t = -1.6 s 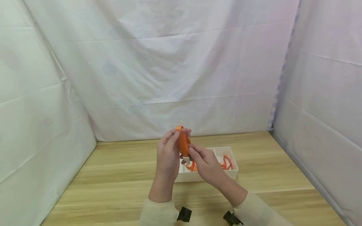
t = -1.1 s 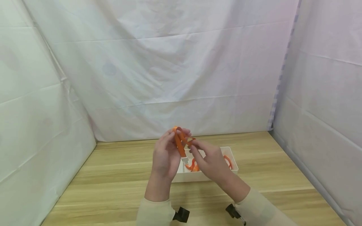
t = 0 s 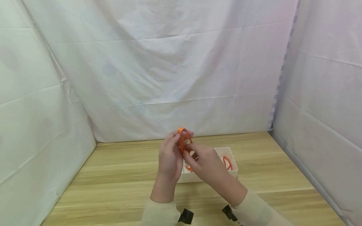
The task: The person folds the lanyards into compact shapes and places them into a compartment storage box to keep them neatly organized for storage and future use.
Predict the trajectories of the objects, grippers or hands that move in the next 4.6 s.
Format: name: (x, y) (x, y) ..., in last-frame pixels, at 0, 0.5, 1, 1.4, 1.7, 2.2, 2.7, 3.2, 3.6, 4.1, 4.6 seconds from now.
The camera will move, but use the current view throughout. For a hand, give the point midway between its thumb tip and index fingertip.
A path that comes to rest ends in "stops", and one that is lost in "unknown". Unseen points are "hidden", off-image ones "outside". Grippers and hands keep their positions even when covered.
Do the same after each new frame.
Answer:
right hand: (184, 154) (183, 157) (184, 155) (182, 157) (182, 159) (187, 159) (189, 159) (184, 157) (187, 155) (188, 158) (190, 158)

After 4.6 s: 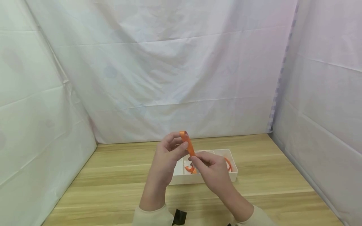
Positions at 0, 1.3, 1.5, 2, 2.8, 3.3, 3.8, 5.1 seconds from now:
orange lanyard with white clip: (188, 144) (191, 148) (193, 149) (194, 151) (190, 144) (188, 145) (186, 146) hidden
left hand: (189, 141) (190, 146) (193, 147) (194, 146) (191, 143) (187, 139) (185, 137) unknown

